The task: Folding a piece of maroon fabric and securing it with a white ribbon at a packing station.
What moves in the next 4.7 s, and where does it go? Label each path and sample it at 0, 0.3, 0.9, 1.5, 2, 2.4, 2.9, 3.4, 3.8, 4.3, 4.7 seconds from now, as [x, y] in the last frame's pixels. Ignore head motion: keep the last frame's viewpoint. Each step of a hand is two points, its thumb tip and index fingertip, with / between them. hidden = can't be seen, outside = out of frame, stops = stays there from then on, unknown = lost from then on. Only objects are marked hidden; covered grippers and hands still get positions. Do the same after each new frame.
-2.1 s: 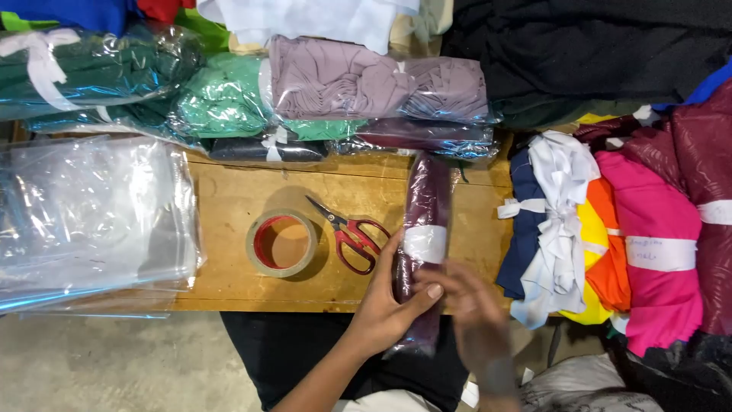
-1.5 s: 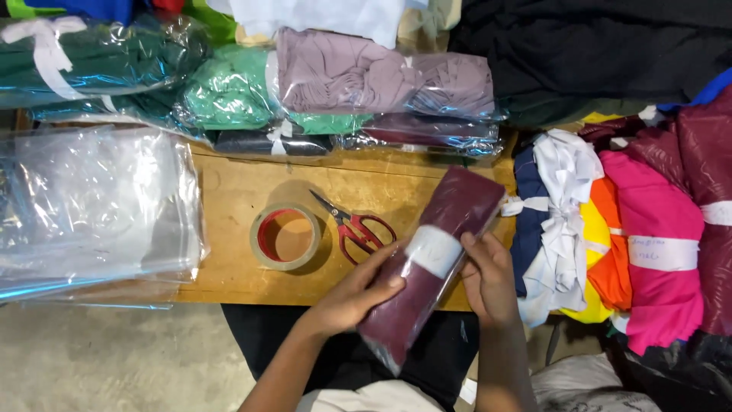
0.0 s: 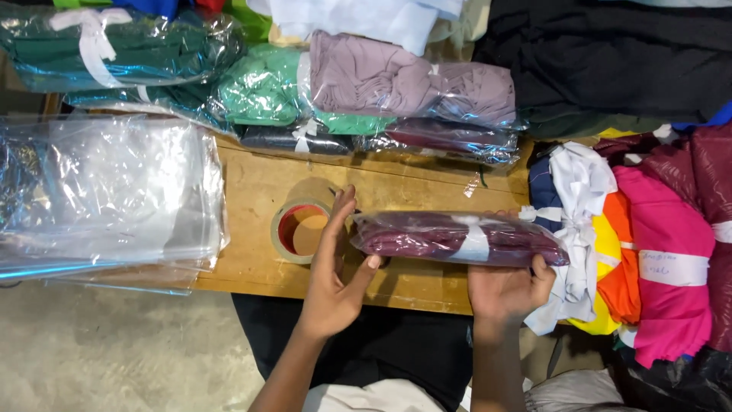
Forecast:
maroon fabric pack in clear plastic: [460, 239] [468, 246] [474, 216] [468, 197] [464, 192] stops
roll of clear tape: [303, 231] [303, 231] [303, 231] [303, 231] [303, 231] [304, 232] [313, 240] [317, 249] [317, 249] [314, 256] [323, 255]
left hand: [377, 253]/[355, 200] [383, 265]/[373, 234] [399, 248]/[397, 256] [397, 257]/[386, 217] [353, 294]/[363, 291] [312, 259]/[297, 252] [309, 264]/[273, 205] [296, 229]/[295, 225] [290, 219]/[295, 220] [307, 224]/[309, 222] [319, 236]/[316, 220]
right hand: [538, 258]/[517, 214] [545, 273]/[526, 222] [525, 251]/[517, 233] [408, 225]/[407, 203] [400, 237]/[395, 222] [352, 253]/[346, 226] [328, 277]/[321, 257] [324, 278]/[324, 261] [321, 265]/[320, 257] [331, 242]/[348, 216] [335, 221]/[329, 219]

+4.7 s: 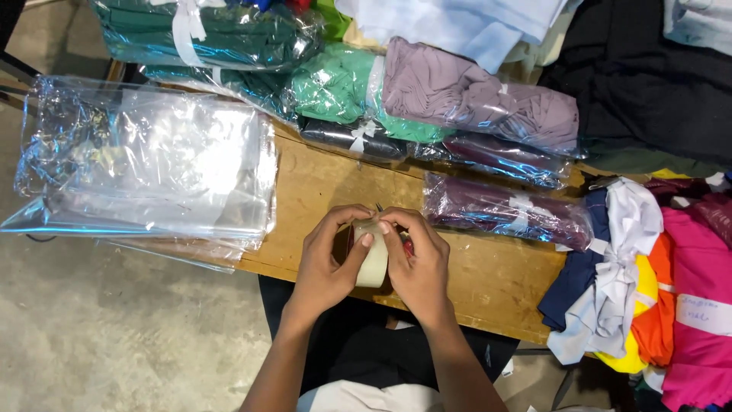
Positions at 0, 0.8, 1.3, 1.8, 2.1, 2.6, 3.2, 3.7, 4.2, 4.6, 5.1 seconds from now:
red-handled scissors: [404, 244] [404, 244] [404, 244] [407, 253] [424, 265] [454, 252] [440, 247] [434, 248] [439, 248] [437, 250] [427, 244]
left hand: [369, 233]/[369, 218] [371, 236]/[369, 227] [378, 238]/[380, 215] [370, 238]/[373, 216] [373, 246]/[375, 222] [376, 253]/[378, 223] stops
right hand: [385, 222]/[380, 219] [385, 216]/[382, 216] [400, 230]/[410, 200] [407, 283]/[423, 245] [428, 293]/[427, 266] [462, 285]/[451, 219] [438, 286]/[431, 223] [434, 283]/[427, 226] [448, 275]/[435, 237] [450, 278]/[434, 233] [430, 280]/[422, 232]

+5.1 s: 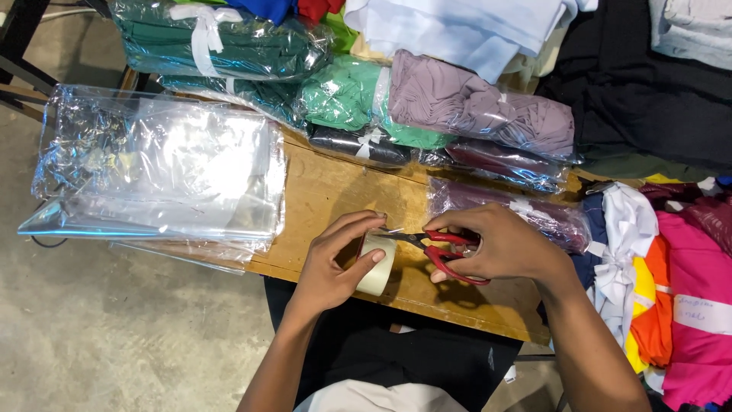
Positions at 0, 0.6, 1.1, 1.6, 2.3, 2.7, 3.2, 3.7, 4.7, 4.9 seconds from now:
roll of clear tape: [375, 264] [375, 265] [376, 265] [376, 264] [362, 245] [357, 218] stops
red-handled scissors: [430, 244] [433, 244] [444, 251] [426, 264] stops
left hand: [382, 253]/[384, 222] [382, 253]/[384, 221] [381, 252]/[380, 213] [380, 253]/[373, 212] [339, 235]/[345, 212] [322, 233]/[304, 204] [420, 262]/[416, 246] [437, 255]/[436, 221] [426, 213]/[434, 207] [426, 217]/[435, 213]
right hand: [433, 280]/[425, 234] [439, 272]/[426, 236] [445, 283]/[437, 243] [422, 287]/[436, 272] [366, 276]/[365, 253] [352, 257]/[344, 231] [435, 260]/[430, 255] [466, 223]/[462, 218] [445, 213]/[447, 217] [446, 214]/[447, 217]

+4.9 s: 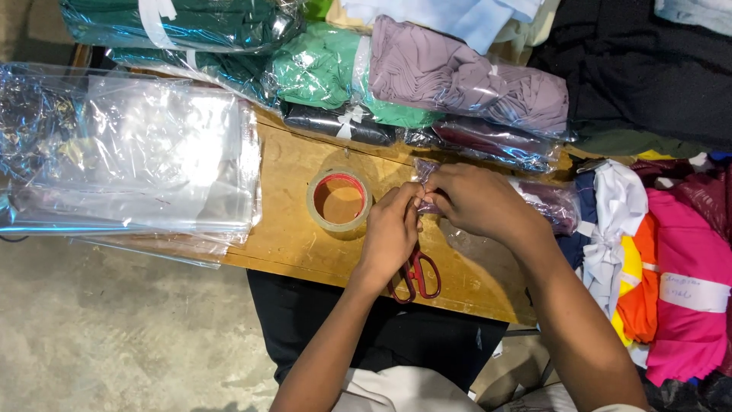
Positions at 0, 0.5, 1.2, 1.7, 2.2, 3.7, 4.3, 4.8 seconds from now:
maroon fabric pack in clear plastic: [496, 197] [496, 198] [498, 199] [495, 197] [495, 199] [483, 227] [464, 179] [504, 65]
left hand: [413, 202]/[423, 197] [422, 209]/[422, 200] [423, 209]/[425, 207] [422, 207]/[424, 201] [407, 210]/[419, 196] [444, 230]/[445, 189] [383, 145]/[379, 159] [425, 67]/[403, 22]
right hand: [434, 199]/[435, 201] [433, 203]/[436, 202] [430, 200]/[432, 199] [438, 186]/[438, 176] [482, 229]/[477, 187] [494, 241]/[485, 208] [560, 228]/[568, 160] [608, 96]/[612, 65]

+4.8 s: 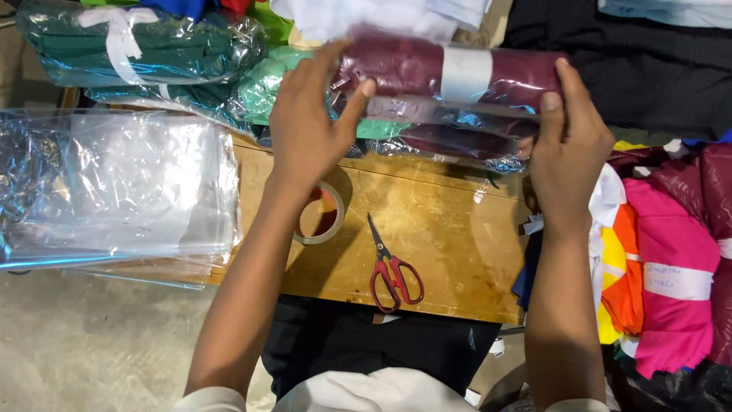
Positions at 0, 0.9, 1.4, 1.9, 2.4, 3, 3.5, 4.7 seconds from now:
roll of clear tape: [316, 213] [316, 213] [316, 213] [316, 213] [316, 213] [290, 215] [283, 209] [266, 208]
red-handled scissors: [388, 263] [388, 263] [388, 263] [388, 263] [388, 263] [389, 245] [344, 241] [264, 217]
left hand: [371, 84]/[350, 41] [435, 94]/[419, 23] [446, 118]/[434, 35] [280, 267]/[277, 262] [301, 252]/[269, 215] [307, 229]/[273, 196] [287, 244]/[253, 207] [438, 277]/[451, 270]
right hand: [554, 95]/[556, 65] [503, 117]/[548, 66] [454, 132]/[499, 63] [369, 267]/[366, 242] [327, 217]/[347, 184] [362, 254]/[374, 221] [330, 266]/[346, 211] [446, 276]/[443, 256]

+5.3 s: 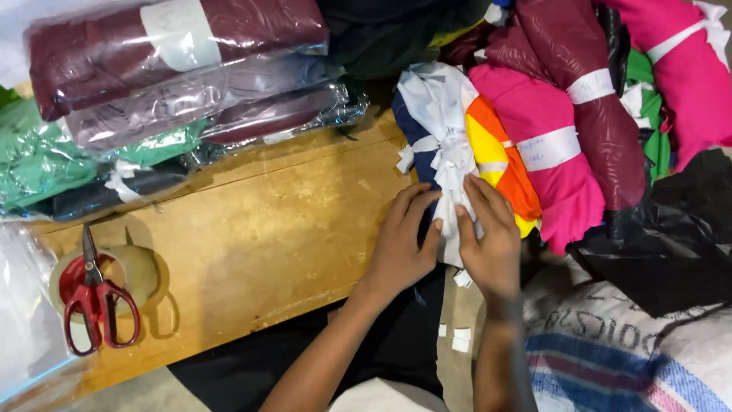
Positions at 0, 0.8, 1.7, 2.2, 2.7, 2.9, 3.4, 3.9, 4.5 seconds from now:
maroon fabric bundle tied with white ribbon: [589, 88] [589, 88] [589, 88] [591, 129] [448, 153] [427, 172] [320, 226] [280, 242] [293, 245]
pink fabric bundle with white ribbon: [548, 149] [548, 149] [553, 175] [514, 178] stops
navy fabric bundle with white ribbon: [419, 154] [430, 183] [437, 183] [431, 187] stops
white fabric bundle: [451, 157] [471, 167] [459, 178] stops
left hand: [436, 221]/[441, 194] [429, 213]/[430, 202] [459, 226]/[472, 211] [493, 250]/[511, 212] [430, 206]/[438, 214] [378, 186]/[378, 167] [305, 240]/[293, 213] [272, 243]/[267, 237] [292, 251]/[292, 243]
right hand: [460, 207]/[464, 184] [482, 218]/[482, 191] [539, 212]/[574, 191] [579, 199]/[626, 177] [452, 239]/[439, 210] [430, 251]/[409, 240] [337, 238]/[323, 214] [287, 236]/[274, 230] [308, 236]/[304, 236]

